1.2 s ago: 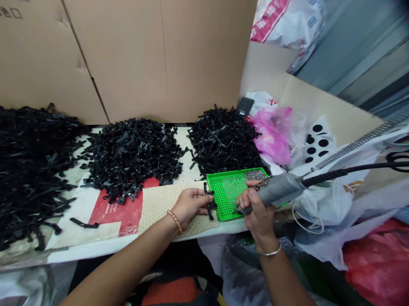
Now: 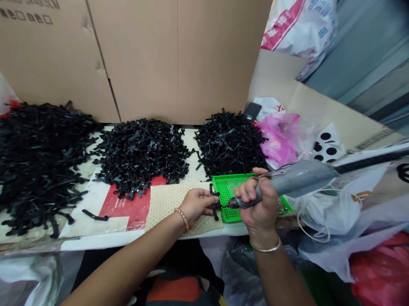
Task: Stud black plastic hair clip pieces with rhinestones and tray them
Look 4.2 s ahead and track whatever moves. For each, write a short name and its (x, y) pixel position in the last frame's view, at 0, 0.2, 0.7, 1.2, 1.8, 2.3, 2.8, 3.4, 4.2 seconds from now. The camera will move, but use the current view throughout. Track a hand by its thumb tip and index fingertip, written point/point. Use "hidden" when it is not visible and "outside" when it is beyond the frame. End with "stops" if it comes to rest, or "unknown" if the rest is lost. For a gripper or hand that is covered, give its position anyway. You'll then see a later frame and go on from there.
gray electric screwdriver: (288, 183) (271, 181) (272, 181) (269, 183) (253, 183) (286, 196) (281, 194) (288, 178) (264, 172)
right hand: (264, 177)/(258, 174) (246, 177)/(244, 174) (249, 178)/(246, 175) (247, 179)/(244, 176) (226, 188)/(224, 183) (261, 191)/(262, 187) (256, 190)/(257, 187) (267, 173)/(261, 166) (242, 168)/(241, 164)

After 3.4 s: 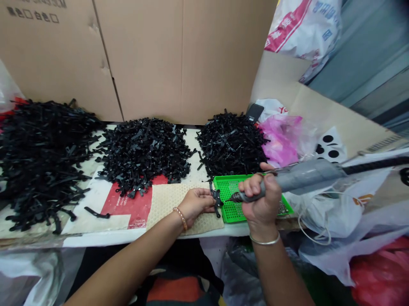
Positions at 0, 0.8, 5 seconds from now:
gray electric screwdriver: (291, 180) (267, 173) hidden
black plastic clip assembly: (216, 199) (216, 199) outside
left hand: (222, 202)/(218, 197) (222, 203)/(217, 197) outside
right hand: (269, 174)/(263, 167) (245, 169)/(243, 165) unknown

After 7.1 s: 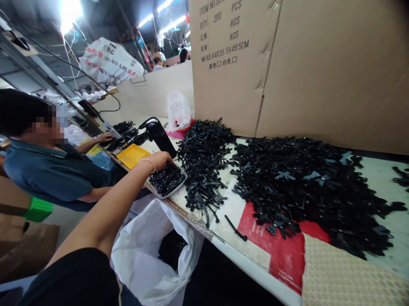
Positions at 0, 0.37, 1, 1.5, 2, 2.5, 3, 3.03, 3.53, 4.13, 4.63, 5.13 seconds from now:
curved black plastic strip: (235, 229) (235, 229) (259, 246) (293, 271) (321, 286) outside outside outside outside outside outside outside
curved black plastic strip: hidden hidden hidden hidden outside (346, 292) outside outside outside outside (321, 304) outside
left hand: (165, 163)/(174, 165) (171, 160)/(177, 158) (237, 241)/(246, 233) (274, 262)/(265, 252) (310, 287)/(291, 274) outside outside outside outside outside (327, 300)/outside outside

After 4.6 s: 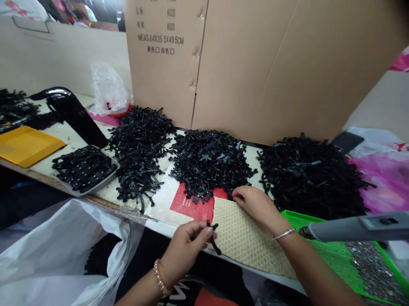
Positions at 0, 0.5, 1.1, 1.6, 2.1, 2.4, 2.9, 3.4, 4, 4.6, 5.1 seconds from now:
curved black plastic strip: (213, 239) (226, 245) (233, 253) (237, 261) (244, 278) (243, 275) (239, 266) (236, 260) (236, 259) (234, 258) (221, 236)
curved black plastic strip: (214, 234) (228, 239) (235, 255) (239, 264) (247, 270) (245, 266) (242, 260) (238, 262) (238, 260) (236, 260) (232, 246)
black plastic cross piece: hidden (233, 196) (230, 231) (242, 234) (241, 240) (241, 237) (242, 234) (242, 232) (239, 227) (235, 225) (226, 228)
left hand: (216, 229)/(217, 239) (232, 233)/(230, 243) (236, 239)/(235, 244) (244, 253)/(240, 257) (254, 264)/(249, 276) (252, 259)/(247, 273) (250, 252)/(247, 260) (246, 246)/(243, 255) (246, 244)/(242, 254) (243, 243)/(241, 250) (229, 231)/(217, 215)
right hand: (236, 197)/(232, 200) (240, 198)/(234, 195) (239, 236)/(234, 225) (249, 239)/(241, 217) (249, 243)/(240, 223) (249, 240)/(241, 222) (250, 239)/(242, 223) (244, 238)/(243, 226) (241, 232)/(239, 218) (238, 229)/(236, 217) (235, 237)/(230, 230)

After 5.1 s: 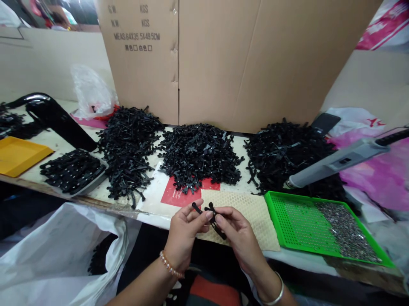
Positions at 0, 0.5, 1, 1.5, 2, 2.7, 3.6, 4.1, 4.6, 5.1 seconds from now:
gray electric screwdriver: (335, 163) (335, 163) (394, 190) (374, 179) (371, 178) (364, 178) (400, 184) (396, 182) (387, 184) (363, 177)
curved black plastic strip: (206, 218) (223, 220) (249, 215) (263, 215) (264, 214) (264, 215) (263, 217) stops
curved black plastic strip: (216, 226) (230, 228) (253, 219) (267, 219) (267, 219) (268, 219) (266, 221) stops
black plastic cross piece: (211, 211) (226, 215) (256, 217) (269, 217) (270, 218) (270, 218) (268, 220) stops
left hand: (212, 213)/(203, 201) (231, 224)/(229, 223) (260, 210)/(250, 213) (276, 216)/(263, 216) (277, 215)/(265, 215) (279, 215)/(265, 216) (280, 216)/(261, 217) (279, 216)/(262, 217) (277, 216)/(262, 217) (273, 218)/(259, 217)
right hand: (217, 217)/(215, 212) (232, 228)/(228, 220) (300, 194)/(322, 175) (313, 176)/(312, 175) (311, 177)/(311, 177) (306, 178)/(307, 178) (315, 177)/(308, 176) (310, 178)/(305, 176) (304, 180)/(300, 177) (288, 181)/(285, 180)

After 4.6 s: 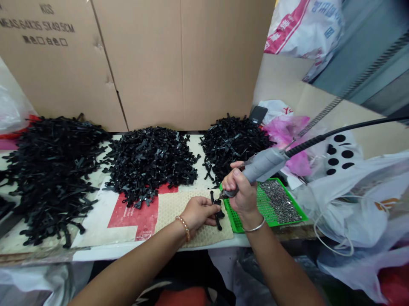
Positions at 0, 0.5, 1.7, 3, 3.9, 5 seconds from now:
gray electric screwdriver: (257, 170) (245, 170) (266, 168) (267, 182) stops
right hand: (234, 170)/(234, 167) (223, 174)/(223, 172) (246, 166)/(248, 164) (241, 182)/(240, 178) (240, 184)/(240, 180) (237, 185)/(237, 181)

